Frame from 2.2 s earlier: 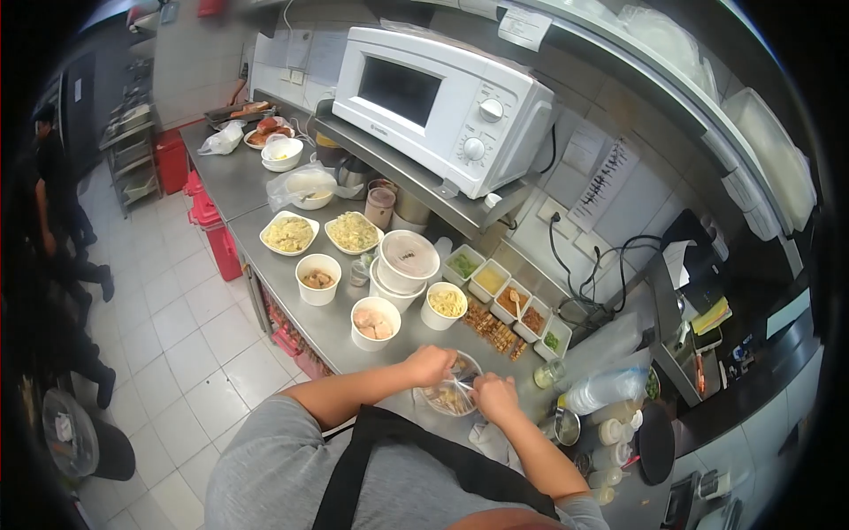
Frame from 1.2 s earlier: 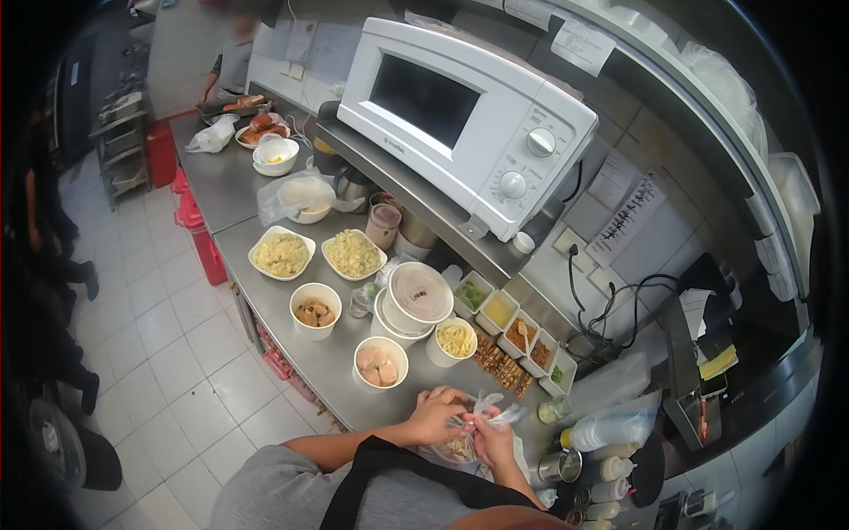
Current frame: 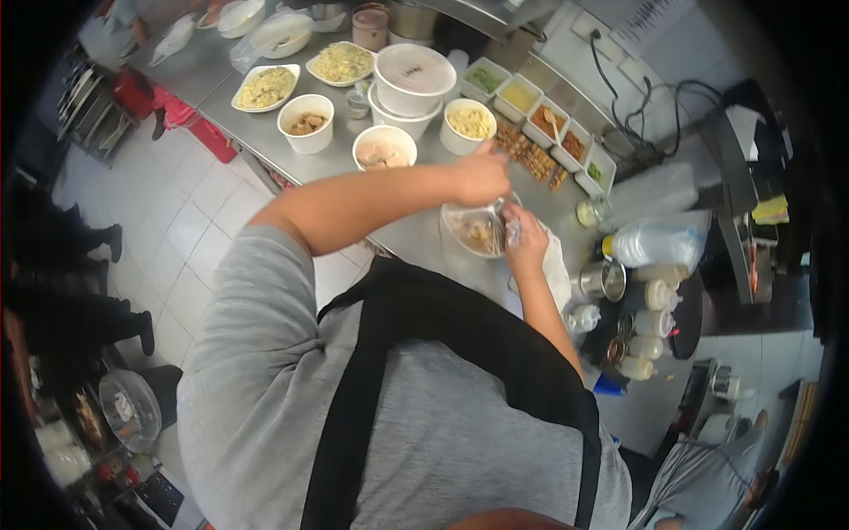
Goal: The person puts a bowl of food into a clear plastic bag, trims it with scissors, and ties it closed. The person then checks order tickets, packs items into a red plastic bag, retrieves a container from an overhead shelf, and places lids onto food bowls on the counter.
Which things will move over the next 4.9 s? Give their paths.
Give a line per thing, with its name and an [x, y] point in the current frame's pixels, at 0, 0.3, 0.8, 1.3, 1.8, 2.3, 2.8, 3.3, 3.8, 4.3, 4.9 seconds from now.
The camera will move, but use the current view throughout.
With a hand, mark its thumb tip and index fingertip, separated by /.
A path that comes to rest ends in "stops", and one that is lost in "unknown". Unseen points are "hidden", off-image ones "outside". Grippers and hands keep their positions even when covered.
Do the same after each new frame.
bowl of food in clear plastic bag: [479, 225] [482, 217] [490, 220] [488, 213] [489, 217] [496, 221] [492, 217] [494, 217] [487, 219] [489, 222] [487, 214]
red-handled scissors: [674, 333] [674, 333] [674, 333] [674, 333] [687, 351] [583, 274] [538, 261] [586, 262] [527, 227] [526, 225] [511, 197]
left hand: [492, 200]/[496, 198] [461, 193]/[462, 188] [509, 177]/[494, 191] [441, 194]/[456, 166] [518, 225]/[523, 201] [515, 209]/[517, 199] [512, 186]/[515, 183] [524, 187]/[531, 179] [540, 190]/[546, 181] [540, 194]/[549, 189] [550, 155]/[550, 146]
right hand: [509, 218]/[509, 211] [517, 230]/[517, 226] [543, 172]/[533, 193] [648, 273]/[649, 265] [690, 354]/[692, 350] [582, 303]/[585, 300] [545, 285]/[549, 288] [581, 290]/[591, 271] [535, 247]/[552, 223] [542, 248]/[554, 232] [542, 240]/[550, 223]

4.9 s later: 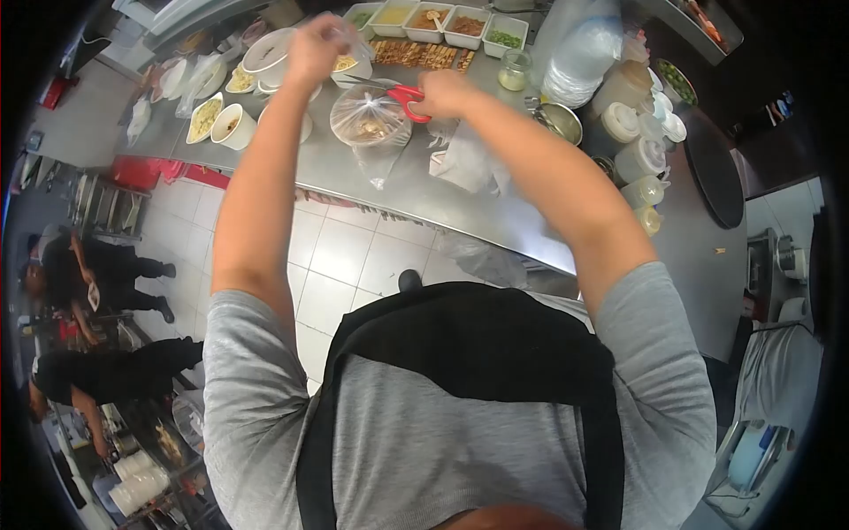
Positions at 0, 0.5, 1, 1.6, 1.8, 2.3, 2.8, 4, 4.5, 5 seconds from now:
red-handled scissors: [398, 94] [725, 232] [694, 227] [668, 159] [672, 167] stops
scrap of clear plastic: [342, 32] [443, 268] hidden hidden hidden hidden hidden hidden hidden hidden
left hand: [345, 38]/[346, 32] [439, 267]/[445, 255] [483, 270]/[480, 268] [484, 267]/[484, 259] [490, 266]/[489, 260] [432, 269]/[441, 242] [264, 222]/[266, 204] [196, 192]/[194, 173] [99, 74]/[97, 61] unknown
right hand: [414, 110]/[427, 93] [730, 243]/[729, 222] [709, 237]/[706, 227] [673, 136]/[669, 135] [692, 136]/[690, 124] unknown

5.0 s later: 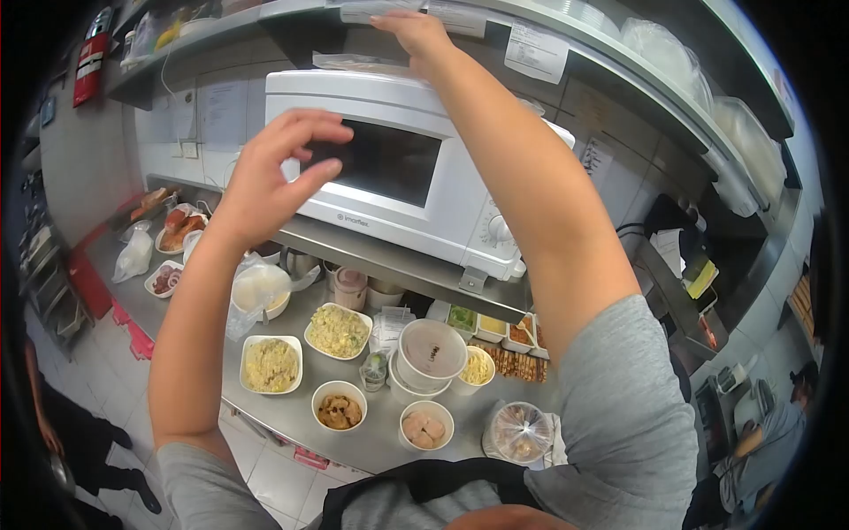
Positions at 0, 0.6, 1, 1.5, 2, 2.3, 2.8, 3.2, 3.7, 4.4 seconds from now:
white paper order ticket: [369, 12] [690, 148] [682, 139] hidden hidden hidden hidden hidden hidden hidden
white paper order ticket: [458, 19] [453, 24] [466, 38] [435, 258] [543, 410] [589, 426] [599, 449] [584, 466] [572, 478] [535, 446]
left hand: [327, 165]/[339, 134] [448, 8]/outside [433, 26]/[433, 5] [390, 276]/[385, 212] [520, 422]/[520, 381] [573, 438]/[575, 405] [597, 457]/[595, 433] [588, 475]/[586, 460] [575, 489]/[576, 474] [537, 451]/[535, 422]
right hand: [371, 23]/[384, 20] [698, 156]/[700, 147] [699, 150]/[700, 139] [768, 337]/[770, 329] [676, 444]/[675, 442] [657, 455]/[658, 462] [656, 474]/[653, 472] [644, 486]/[644, 488] [579, 465]/[581, 447] [539, 436]/[546, 412]

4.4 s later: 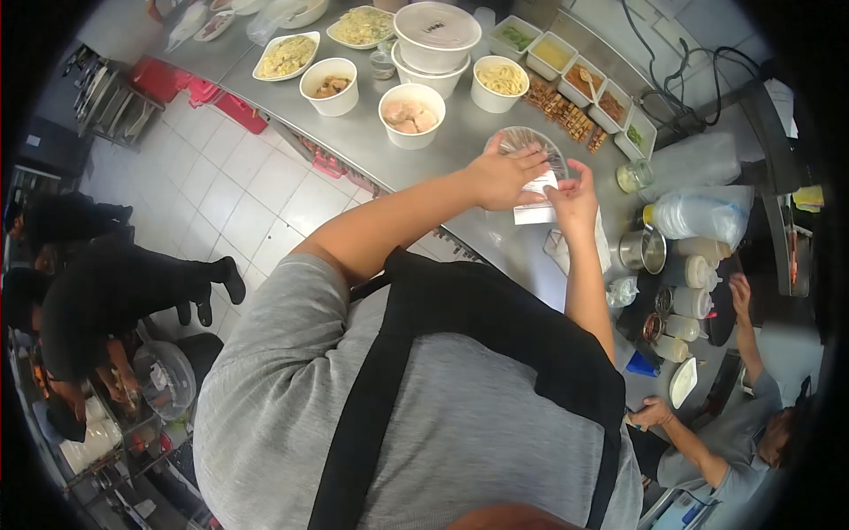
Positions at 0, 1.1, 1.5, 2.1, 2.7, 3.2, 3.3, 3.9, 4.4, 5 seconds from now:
small bagged sauce cup with limes: [383, 61] [384, 62] [371, 22] [530, 148] hidden hidden hidden [524, 142] stops
left hand: [534, 201]/[547, 164] [381, 70]/[395, 44] [367, 41]/[362, 20] [516, 175]/[520, 151] [419, 294]/[410, 295] [374, 395]/[374, 381] [370, 396]/[371, 382] [366, 383]/[369, 372] [385, 374]/[387, 363] [389, 381]/[390, 368]
right hand: [547, 187]/[568, 163] [591, 238]/[607, 230] [578, 278]/[589, 272] [551, 286]/[559, 276] [458, 324]/[457, 314] [509, 265]/[518, 263] [525, 265]/[533, 263] [555, 284]/[554, 283] [565, 295]/[563, 290] [574, 279]/[572, 273]

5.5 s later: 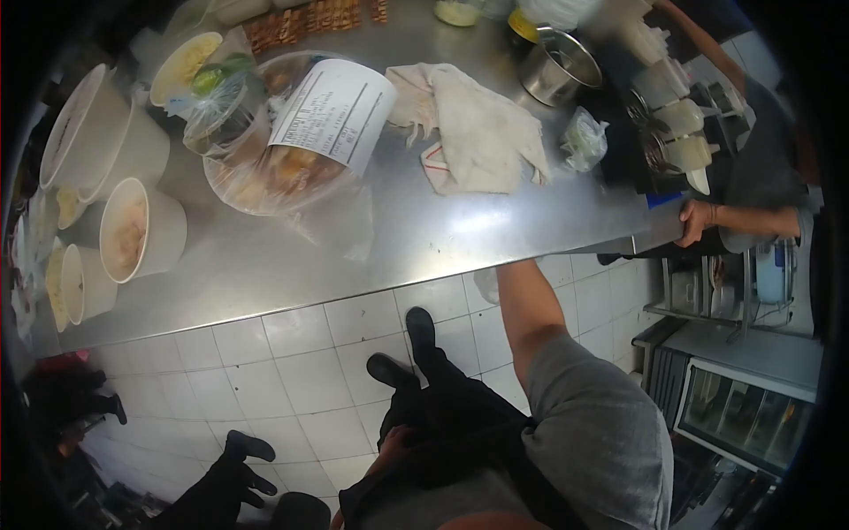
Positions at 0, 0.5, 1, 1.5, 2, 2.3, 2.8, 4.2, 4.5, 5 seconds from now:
red carrier bag: hidden [448, 286] [608, 507] [443, 346] [573, 383] [572, 418] [427, 512] outside [284, 431] [318, 419]
left hand: [414, 443]/[411, 427] [399, 401]/[367, 368] outside/[444, 483] [399, 440]/[344, 375] [513, 345]/[463, 228] [515, 398]/[467, 338] [454, 505]/[418, 475] outside [202, 437]/[172, 442] [276, 492]/[207, 486]
right hand: [511, 193]/[502, 186] [436, 317]/[448, 290] [693, 500]/[738, 454] [557, 223]/[565, 176] [638, 290]/[643, 132] [657, 362]/[741, 182] [458, 489]/[415, 456] [313, 506]/outside outside/[358, 524] [469, 250]/[376, 147]

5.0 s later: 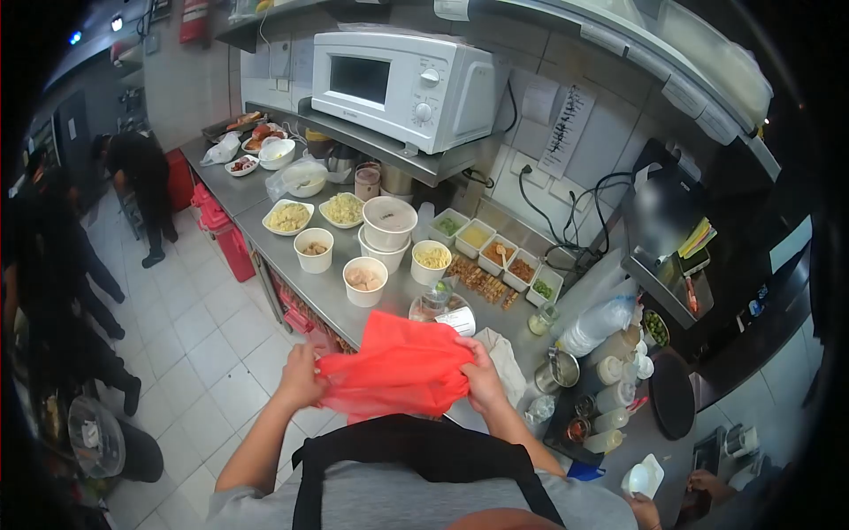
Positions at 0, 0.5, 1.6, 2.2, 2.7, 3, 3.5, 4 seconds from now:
red carrier bag: [395, 367] [399, 357] [318, 338] [300, 335] [278, 345] [279, 343] [271, 355] [263, 358]
left hand: [332, 377]/[328, 345] [335, 359]/[339, 331] [273, 387]/[268, 339] [261, 387]/[243, 334] [249, 400]/[225, 347] [250, 396]/[227, 342] [246, 409]/[221, 357] [239, 412]/[212, 361]
right hand: [458, 367]/[459, 336] [472, 370]/[461, 351] [454, 333]/[456, 311] [421, 298]/[423, 273] [453, 287]/[463, 275] [433, 308]/[427, 291] [449, 318]/[448, 308] [462, 324]/[455, 314]

